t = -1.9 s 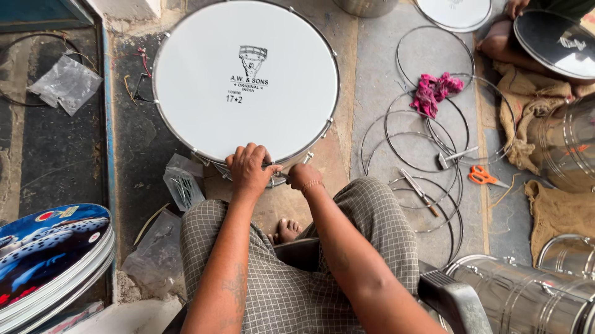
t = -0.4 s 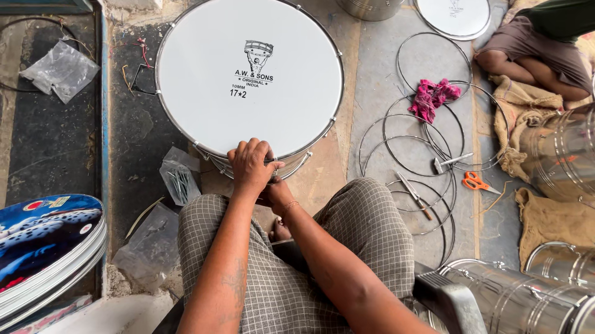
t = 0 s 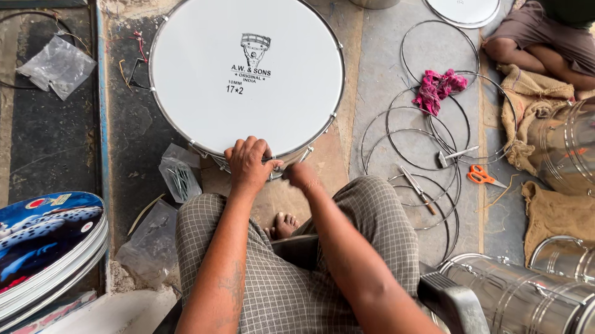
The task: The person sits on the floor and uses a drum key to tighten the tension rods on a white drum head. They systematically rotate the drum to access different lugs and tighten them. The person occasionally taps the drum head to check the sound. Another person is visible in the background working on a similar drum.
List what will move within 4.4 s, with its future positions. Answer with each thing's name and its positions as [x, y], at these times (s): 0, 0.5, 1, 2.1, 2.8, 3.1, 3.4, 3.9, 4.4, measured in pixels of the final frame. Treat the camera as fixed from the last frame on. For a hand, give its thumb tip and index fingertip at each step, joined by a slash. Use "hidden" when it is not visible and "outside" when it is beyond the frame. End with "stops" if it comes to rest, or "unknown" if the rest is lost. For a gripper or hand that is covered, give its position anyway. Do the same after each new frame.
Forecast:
small metal wrench: [278, 174] [272, 182] [274, 176] [283, 166] [281, 171] [280, 174] [290, 172] [293, 173] [295, 174]
right hand: [284, 176]/[286, 179] [266, 185]/[265, 186] [274, 179]/[272, 182] [290, 176]/[293, 172] [259, 178]/[258, 177] [279, 176]/[281, 181] [289, 184]/[295, 186] [261, 179]/[259, 176] [290, 191]/[295, 192]

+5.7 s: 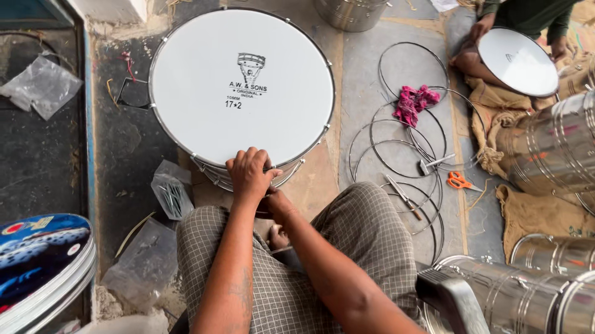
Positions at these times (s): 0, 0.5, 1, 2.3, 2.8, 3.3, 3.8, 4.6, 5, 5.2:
steel drum with white heads: [242, 95] [244, 96] [242, 96] [243, 94] [239, 92] [240, 88] [237, 90] [247, 111] [265, 101] [257, 103]
small metal wrench: hidden [285, 182] hidden [287, 180] [277, 196] [288, 184] [299, 173] [315, 153] [356, 113] [310, 171]
left hand: [282, 172]/[265, 165] [284, 171]/[267, 161] [284, 174]/[268, 167] [281, 175]/[268, 169] [280, 168]/[267, 162] [280, 169]/[267, 164] [278, 170]/[265, 164] [179, 144]/[177, 150] [239, 158]/[235, 168] [265, 178]/[247, 163]
right hand: [259, 190]/[256, 192] [288, 189]/[294, 193] [257, 190]/[254, 185] [284, 188]/[282, 190] [273, 205]/[277, 200] [266, 191]/[263, 186] [302, 177]/[303, 182] [304, 156]/[306, 162] [345, 125]/[345, 125] [314, 167]/[312, 162]

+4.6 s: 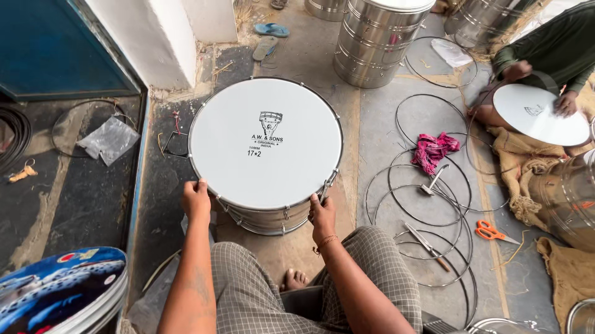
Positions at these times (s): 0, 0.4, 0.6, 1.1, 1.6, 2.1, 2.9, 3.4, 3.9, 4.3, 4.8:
steel drum with white heads: [265, 151] [280, 144] [271, 145] [267, 139] [265, 140] [268, 145] [290, 144] [272, 143] stops
small metal wrench: [324, 192] [364, 156] [317, 208] [268, 228] [282, 219] [290, 223] [306, 229] [296, 226] [287, 223] [282, 231] [292, 231]
left hand: [204, 178]/[202, 183] [252, 192]/[248, 201] [274, 212]/[258, 197] [277, 213]/[262, 201] [278, 214]/[264, 203] [282, 216]/[268, 203] [296, 213]/[283, 197] [283, 214]/[269, 203] stops
right hand: [314, 194]/[316, 200] [353, 167]/[353, 167] [321, 205]/[319, 200] [257, 236]/[256, 232] [287, 227]/[291, 228] [261, 228]/[259, 227] [304, 236]/[303, 240] [261, 233]/[260, 231] [294, 228]/[297, 227] [278, 239]/[278, 241] [268, 231]/[262, 230]

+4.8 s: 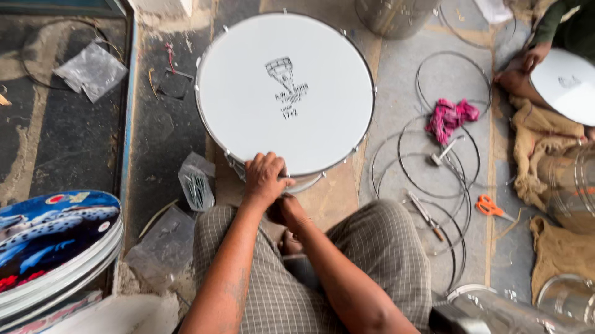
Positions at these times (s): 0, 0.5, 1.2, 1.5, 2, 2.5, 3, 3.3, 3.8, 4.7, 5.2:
steel drum with white heads: [284, 100] [282, 104] [281, 107] [288, 103] [272, 94] [273, 87] [288, 123] [320, 105] [325, 112] [290, 104] [290, 108]
small metal wrench: [299, 198] [309, 197] [365, 134] [380, 121] [369, 150] [379, 123] [414, 83] [367, 68] [319, 94] [375, 108] [353, 157]
left hand: [295, 181]/[281, 170] [297, 176]/[284, 157] [312, 176]/[313, 167] [309, 169]/[310, 164] [256, 71]/[244, 63] [195, 58]/[191, 57] [187, 114]/[186, 116] [201, 154]/[206, 157] [250, 108]/[241, 92] [236, 163]/[233, 159] [300, 168]/[274, 136]
right hand: [274, 196]/[268, 194] [317, 207]/[318, 206] [358, 129]/[358, 137] [364, 121]/[363, 129] [357, 150]/[359, 155] [364, 124]/[369, 129] [392, 89]/[397, 91] [353, 69]/[365, 65] [320, 109]/[315, 91] [361, 112]/[369, 108] [353, 151]/[349, 148]

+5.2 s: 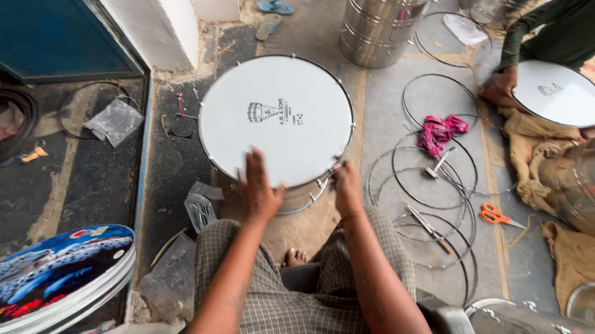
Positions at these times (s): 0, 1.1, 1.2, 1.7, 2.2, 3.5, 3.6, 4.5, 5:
steel drum with white heads: [275, 129] [288, 120] [290, 120] [290, 118] [272, 113] [276, 107] [276, 107] [280, 111] [280, 120]
small metal wrench: [337, 170] hidden hidden hidden [290, 213] [356, 131] [356, 131] [364, 139] [365, 153]
left hand: [286, 179]/[258, 151] [303, 200]/[289, 186] [302, 200]/[288, 187] [301, 197]/[288, 187] [278, 185]/[268, 178] [293, 154]/[282, 131] [292, 159]/[284, 137] [297, 182]/[294, 170] [262, 179]/[268, 174]
right hand: [336, 165]/[332, 163] [276, 206]/[274, 207] [277, 205]/[275, 203] [276, 208]/[275, 208] [298, 219]/[296, 221] [351, 129]/[351, 141] [351, 130]/[350, 139] [357, 136]/[353, 142] [362, 151]/[355, 153]

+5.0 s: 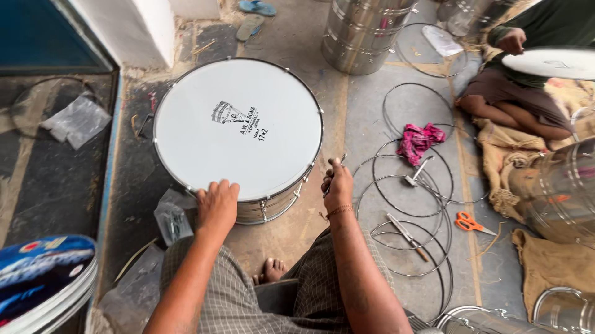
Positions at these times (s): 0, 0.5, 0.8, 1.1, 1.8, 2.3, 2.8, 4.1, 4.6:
steel drum with white heads: [239, 137] [216, 153] [216, 153] [216, 153] [221, 134] [216, 121] [226, 125] [257, 149] [226, 127]
small metal wrench: [340, 162] [354, 164] [339, 160] [313, 178] [265, 230] [253, 224] [271, 217] hidden [259, 217]
left hand: [230, 194]/[237, 188] [271, 206]/[272, 199] [285, 219]/[280, 212] [273, 195]/[262, 190] [263, 203]/[259, 195] [257, 201]/[251, 195] [258, 204]/[251, 199] [242, 204]/[227, 201] [264, 200]/[256, 195]
right hand: [337, 160]/[330, 162] [344, 159]/[339, 161] [338, 155]/[331, 157] [316, 173]/[305, 175] [261, 235]/[261, 234] [251, 223]/[247, 221] [274, 227]/[276, 227] [284, 214]/[288, 213] [247, 226]/[246, 226]

